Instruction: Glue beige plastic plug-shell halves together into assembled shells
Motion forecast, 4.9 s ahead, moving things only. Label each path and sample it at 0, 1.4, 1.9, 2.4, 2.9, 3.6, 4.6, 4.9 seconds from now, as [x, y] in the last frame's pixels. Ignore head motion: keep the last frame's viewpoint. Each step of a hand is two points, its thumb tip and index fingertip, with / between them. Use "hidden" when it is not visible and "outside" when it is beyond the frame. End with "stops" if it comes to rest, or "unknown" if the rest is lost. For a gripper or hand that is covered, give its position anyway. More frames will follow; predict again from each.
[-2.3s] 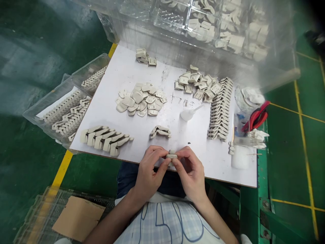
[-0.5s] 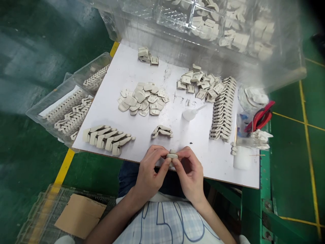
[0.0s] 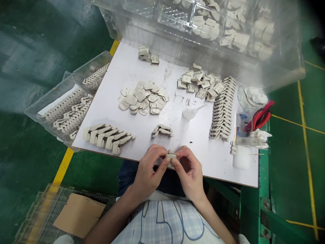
beige bent plug shell: [171, 157] [170, 164] [175, 165] [175, 167] [167, 172] [156, 152] [162, 176] [153, 172]
small square beige shell half: hidden hidden hidden hidden hidden [180, 88] [176, 161] [169, 160]
left hand: [168, 156]/[169, 161] [165, 161]/[167, 165] [174, 167]/[174, 169] [176, 168]/[174, 176] [169, 185]/[174, 169] [156, 156]/[160, 149] [151, 183]/[174, 173] [144, 178]/[165, 173]
right hand: [172, 157]/[174, 161] [169, 174]/[171, 162] [178, 174]/[178, 165] [173, 178]/[172, 164] [184, 174]/[178, 167] [179, 91]/[177, 87] [182, 157]/[178, 154] [189, 121]/[194, 119]

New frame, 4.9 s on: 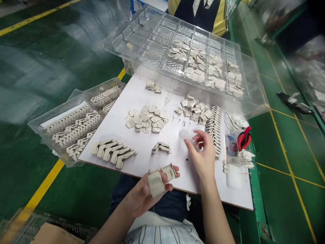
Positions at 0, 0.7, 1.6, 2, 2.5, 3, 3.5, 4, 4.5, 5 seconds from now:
beige bent plug shell: [155, 183] [155, 171] [156, 171] [156, 171] [156, 171] [167, 172] [170, 168] stops
small square beige shell half: [169, 173] [168, 165] [168, 165] [168, 165] [169, 165] [180, 169] [181, 167] stops
translucent white glue bottle: [186, 135] [212, 157] [198, 161] [203, 160] [189, 132] [179, 132] stops
thin metal rod: hidden hidden hidden hidden hidden hidden [248, 163] [228, 170] [196, 167] [269, 176]
left hand: [148, 187]/[165, 185] [149, 163]/[163, 166] [151, 164]/[164, 167] [150, 164]/[161, 167] [150, 164]/[163, 166] [162, 162]/[171, 166] [164, 158]/[177, 160] [166, 157]/[177, 160] [166, 157]/[179, 159] [164, 158]/[176, 159]
right hand: [185, 140]/[189, 138] [210, 147]/[207, 159] [189, 151]/[197, 167] [195, 150]/[201, 167] [187, 135]/[185, 136] [256, 151]/[260, 154] [258, 157]/[260, 162] [250, 164]/[244, 178] [209, 159]/[205, 169] [279, 171]/[269, 182]

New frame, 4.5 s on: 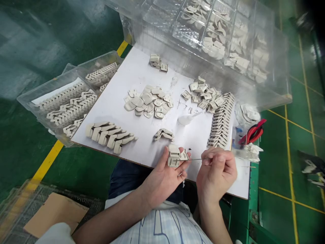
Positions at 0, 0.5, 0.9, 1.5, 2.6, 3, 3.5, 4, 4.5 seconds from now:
beige bent plug shell: [174, 156] [172, 155] [171, 156] [185, 191] [167, 153] [166, 156] [173, 153] [182, 152] [182, 152]
small square beige shell half: [184, 156] [183, 155] [182, 155] [191, 170] [177, 160] [176, 164] [181, 164] [184, 162] [180, 165]
thin metal rod: [203, 159] [285, 174] hidden hidden hidden hidden hidden hidden hidden
left hand: [168, 145]/[182, 148] [166, 145]/[179, 148] [167, 147]/[180, 149] [188, 201]/[197, 197] [174, 158]/[171, 146] [173, 162]/[169, 148] [179, 162]/[177, 151] [179, 164]/[180, 151] [173, 159]/[180, 161]
right hand: [221, 152]/[212, 162] [302, 171]/[283, 181] [319, 172]/[308, 179] [198, 165]/[187, 172] [176, 167]/[180, 154] [176, 169]/[177, 155] [179, 168]/[182, 155] [183, 164]/[182, 153] [182, 164]/[179, 155]

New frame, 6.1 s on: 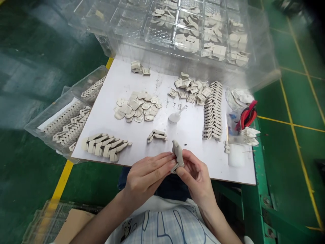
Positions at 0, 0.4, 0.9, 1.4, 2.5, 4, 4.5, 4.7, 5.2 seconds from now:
beige bent plug shell: [178, 154] [170, 154] [172, 164] [172, 162] [170, 167] [123, 153] stops
small square beige shell half: [175, 168] [168, 168] [159, 168] [161, 163] [185, 177] [119, 160] stops
beige bent plug shell: [157, 137] [157, 137] [157, 137] [157, 137] [157, 137] [157, 137] [157, 137] [157, 138] [162, 182]
left hand: [168, 170]/[178, 165] [163, 161]/[169, 167] [167, 173]/[163, 170] [167, 167]/[164, 162] [164, 164]/[166, 165] [117, 164]/[72, 151] [126, 182]/[131, 175] [140, 186]/[150, 185] [148, 168]/[173, 186]
right hand: [175, 167]/[173, 155] [169, 166]/[166, 158] [182, 161]/[169, 164] [178, 155]/[178, 165] [175, 169]/[174, 166] [151, 154]/[143, 153] [161, 144]/[159, 141] [161, 141]/[158, 140] [172, 174]/[159, 176]

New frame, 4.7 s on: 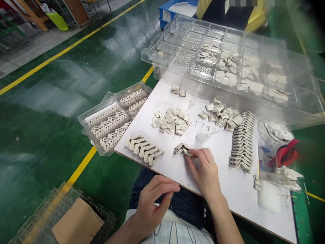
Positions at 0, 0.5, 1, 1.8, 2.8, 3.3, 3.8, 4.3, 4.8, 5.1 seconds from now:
translucent white glue bottle: [203, 137] [203, 137] [203, 137] [234, 161] [228, 171] [229, 171] [233, 173] [230, 174] [228, 178] [233, 178]
beige bent plug shell: [183, 151] [186, 194] [181, 187] [191, 173] stops
left hand: [170, 190]/[181, 192] [181, 176]/[200, 201] [177, 173]/[188, 179] [189, 164]/[197, 166] stops
right hand: [189, 155]/[187, 153] [200, 189]/[193, 185] [216, 161]/[219, 154] [249, 156]/[231, 161] [223, 158]/[225, 176] [222, 157]/[225, 176] [229, 160]/[229, 179] [227, 161]/[228, 180] [225, 164]/[227, 184] [229, 164]/[231, 184]

